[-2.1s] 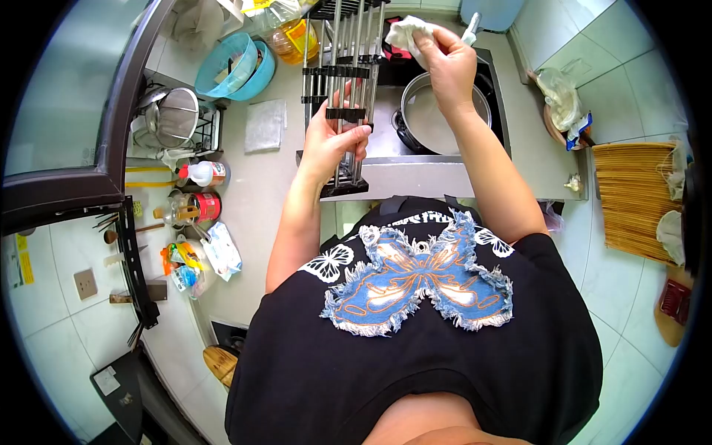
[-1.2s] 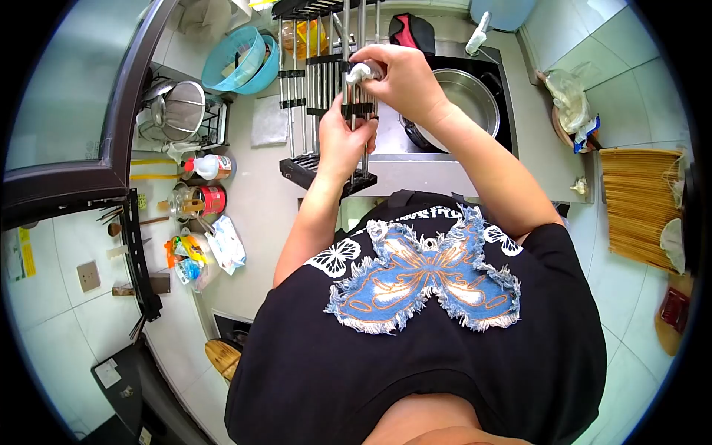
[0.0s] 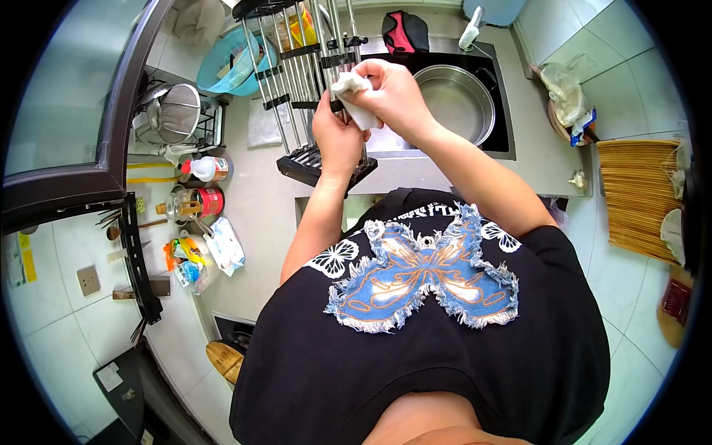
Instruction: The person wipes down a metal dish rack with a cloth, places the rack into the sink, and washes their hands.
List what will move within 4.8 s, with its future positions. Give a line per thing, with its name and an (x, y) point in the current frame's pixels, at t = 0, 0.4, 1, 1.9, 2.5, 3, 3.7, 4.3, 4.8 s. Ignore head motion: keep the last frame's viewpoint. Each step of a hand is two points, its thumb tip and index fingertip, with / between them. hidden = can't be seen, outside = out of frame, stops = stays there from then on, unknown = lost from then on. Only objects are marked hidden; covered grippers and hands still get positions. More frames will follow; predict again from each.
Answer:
metal dish rack with black ends: (311, 80) (320, 83) (317, 80) (330, 73) (328, 79) (326, 81) (318, 84) (326, 76) (305, 78)
white wiping cloth: (354, 95) (368, 68) (375, 91) (363, 49) (344, 49) (329, 58) (323, 48) (351, 53) (373, 73)
left hand: (363, 108)/(346, 86) (374, 112)/(353, 92) (367, 113)/(347, 96) (342, 106)/(344, 96) (330, 108)/(335, 94) (294, 113)/(318, 95) (280, 120)/(308, 96) (376, 107)/(366, 102) (365, 111)/(354, 100)
right hand: (342, 91)/(348, 87) (359, 71)/(363, 65) (363, 92)/(364, 86) (356, 46)/(352, 44) (344, 43)/(347, 43) (330, 62)/(332, 53) (320, 45)/(330, 33) (359, 44)/(356, 42) (366, 69)/(363, 78)

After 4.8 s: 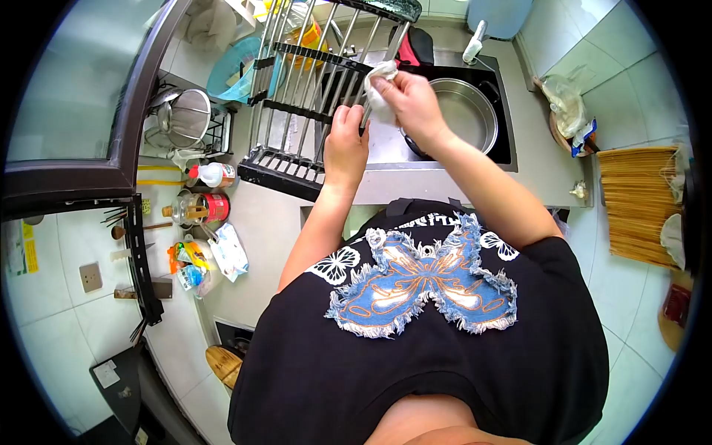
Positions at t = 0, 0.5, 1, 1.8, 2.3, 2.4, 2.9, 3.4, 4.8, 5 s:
metal dish rack with black ends: (314, 89) (326, 93) (329, 92) (315, 90) (328, 93) (332, 94) (347, 91) (341, 105) (327, 95) (330, 98)
white wiping cloth: (379, 87) (422, 55) (412, 51) (396, 68) (387, 77) (389, 81) (403, 74) (396, 88) (368, 74) (364, 70)
left hand: (371, 123)/(361, 112) (351, 117)/(344, 112) (298, 123)/(317, 109) (267, 127)/(286, 108) (276, 130)/(296, 117) (285, 132)/(304, 120) (331, 115)/(314, 95) (330, 117)/(303, 105) (335, 127)/(296, 121) (330, 122)/(301, 117)
right hand: (373, 82)/(370, 91) (419, 50)/(414, 49) (427, 42)/(412, 39) (353, 97)/(328, 78) (392, 61)/(379, 68) (383, 61)/(371, 72) (378, 78)/(396, 66) (386, 91)/(381, 83) (369, 74)/(362, 66) (367, 71)/(361, 65)

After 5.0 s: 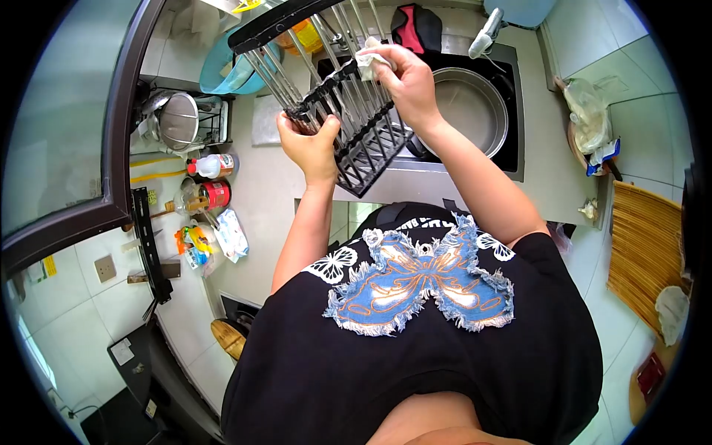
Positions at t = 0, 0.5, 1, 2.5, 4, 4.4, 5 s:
metal dish rack with black ends: (334, 89) (355, 78) (373, 86) (343, 70) (345, 86) (340, 87) (351, 87)
white wiping cloth: (370, 60) (402, 55) (411, 62) (355, 101) (372, 76) (356, 80) (399, 37)
left hand: (334, 114)/(303, 109) (360, 106)/(327, 92) (379, 118)/(342, 100) (355, 106)/(309, 101) (357, 102)/(317, 92) (341, 101)/(310, 90) (341, 109)/(318, 101)
right hand: (373, 61)/(367, 55) (392, 56)/(406, 42) (418, 67)/(415, 49) (357, 94)/(351, 78) (356, 79)/(358, 68) (350, 82)/(355, 73) (402, 33)/(410, 33)

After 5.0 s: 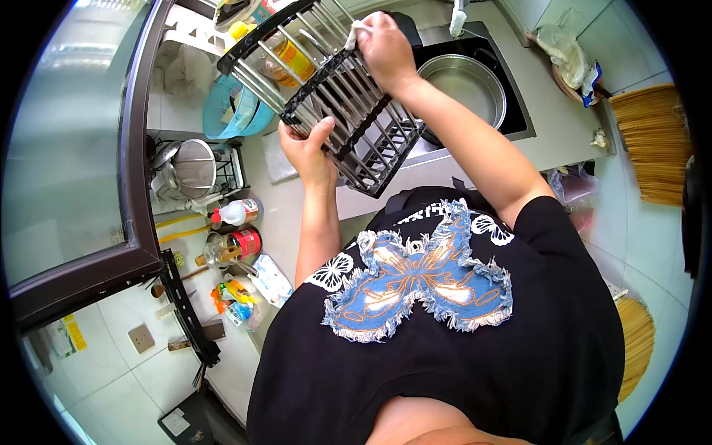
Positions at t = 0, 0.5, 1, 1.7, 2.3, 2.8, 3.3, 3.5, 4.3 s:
metal dish rack with black ends: (329, 93) (324, 93) (300, 98) (310, 96) (343, 112) (344, 111) (346, 109) (347, 111) (357, 109)
white wiping cloth: (356, 33) (289, 91) (331, 78) (332, 59) (386, 49) (361, 64) (334, 123) (363, 83) (359, 79)
left hand: (327, 116)/(305, 116) (309, 123)/(292, 123) (280, 129)/(273, 128) (329, 141)/(294, 128) (337, 149)/(300, 124) (343, 140)/(314, 114) (357, 131)/(323, 112) (360, 130)/(326, 109) (369, 132)/(335, 112)
right hand: (356, 29)/(365, 26) (301, 89)/(298, 84) (336, 86)/(335, 76) (327, 62)/(336, 52) (386, 45)/(373, 45) (357, 64)/(360, 51) (345, 119)/(340, 111) (370, 77)/(365, 73) (365, 76)/(377, 72)

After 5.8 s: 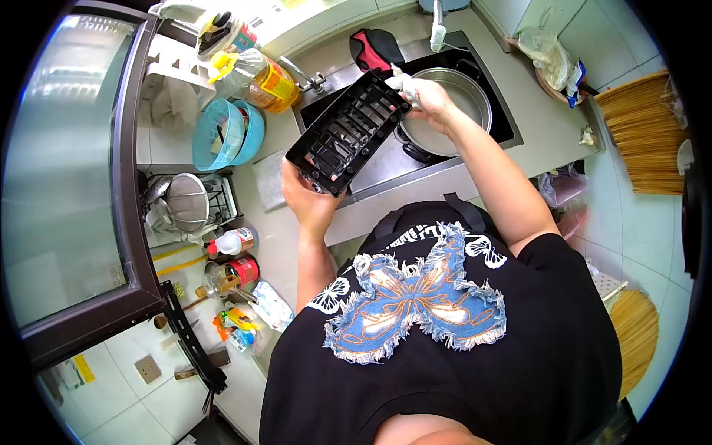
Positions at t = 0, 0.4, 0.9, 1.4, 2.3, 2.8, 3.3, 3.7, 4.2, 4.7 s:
metal dish rack with black ends: (347, 131) (329, 142) (329, 135) (328, 146) (319, 144) (309, 133) (308, 124) (313, 126) (324, 142) (321, 146)
white wiping cloth: (402, 86) (359, 76) (286, 133) (299, 170) (324, 113) (317, 113) (292, 147) (322, 96) (324, 92) (285, 138)
left hand: (344, 170)/(312, 152) (326, 203)/(285, 160) (328, 165)/(262, 138) (327, 173)/(271, 147) (318, 178)/(252, 163) (299, 165)/(237, 158) (280, 167)/(230, 168) (288, 171)/(235, 169) (317, 185)/(252, 168) (319, 181)/(264, 160)
right hand: (405, 79)/(394, 84) (364, 73)/(346, 78) (292, 126)/(298, 132) (292, 155)/(292, 145) (321, 110)/(331, 105) (320, 95)/(318, 94) (306, 146)/(289, 138) (330, 97)/(332, 88) (330, 92)/(335, 85) (295, 135)/(297, 125)

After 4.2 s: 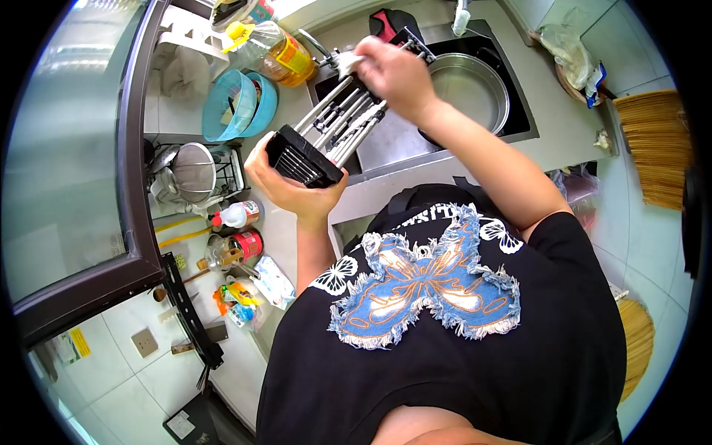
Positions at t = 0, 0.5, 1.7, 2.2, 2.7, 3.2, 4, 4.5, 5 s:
metal dish rack with black ends: (347, 113) (343, 118) (329, 114) (338, 106) (341, 99) (323, 93) (317, 86) (315, 85) (300, 87)
white wiping cloth: (348, 63) (304, 107) (383, 34) (343, 77) (328, 61) (300, 96) (294, 122) (291, 129) (292, 124)
left hand: (335, 158)/(268, 136) (338, 154)/(282, 128) (266, 158)/(242, 153) (267, 144)/(258, 147) (273, 129)/(265, 136) (273, 126)/(254, 134) (262, 121)/(250, 129) (258, 122)/(247, 131) (247, 134)/(243, 138)
right hand: (355, 64)/(360, 57) (316, 104)/(318, 95) (387, 34)/(390, 27) (352, 77)/(351, 71) (331, 59)/(337, 50) (310, 103)/(308, 94) (308, 121)/(306, 114) (305, 153)/(290, 142) (321, 133)/(308, 132)

